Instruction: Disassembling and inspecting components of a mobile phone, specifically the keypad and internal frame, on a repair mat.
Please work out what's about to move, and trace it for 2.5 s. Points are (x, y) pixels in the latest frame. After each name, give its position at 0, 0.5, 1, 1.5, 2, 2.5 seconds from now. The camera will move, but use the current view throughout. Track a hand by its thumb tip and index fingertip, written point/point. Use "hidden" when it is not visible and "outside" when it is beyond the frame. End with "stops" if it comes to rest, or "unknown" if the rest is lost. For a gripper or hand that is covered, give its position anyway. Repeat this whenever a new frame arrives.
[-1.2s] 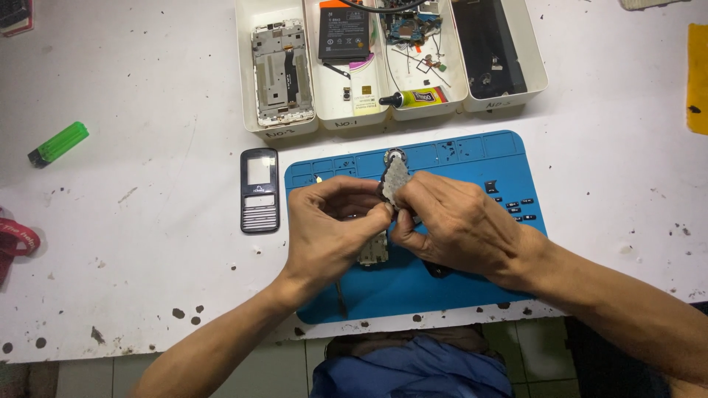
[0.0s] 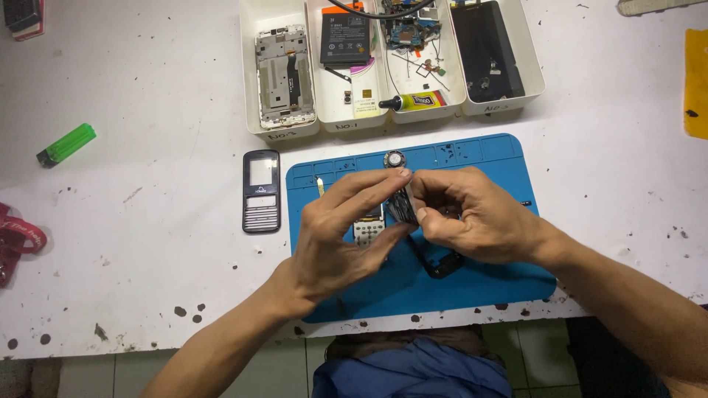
black phone keypad with grey rubber backing: (404, 206) (406, 207) (400, 204) (400, 201) (408, 221) (405, 229)
left hand: (411, 222)/(404, 177) (415, 228)/(414, 206) (409, 231)/(419, 214) (406, 227)/(417, 213) (402, 224)/(402, 200) (396, 219)/(399, 209)
right hand: (418, 214)/(429, 223) (419, 214)/(426, 229) (413, 220)/(420, 235) (414, 220)/(419, 234) (434, 222)/(434, 235) (422, 225)/(428, 241)

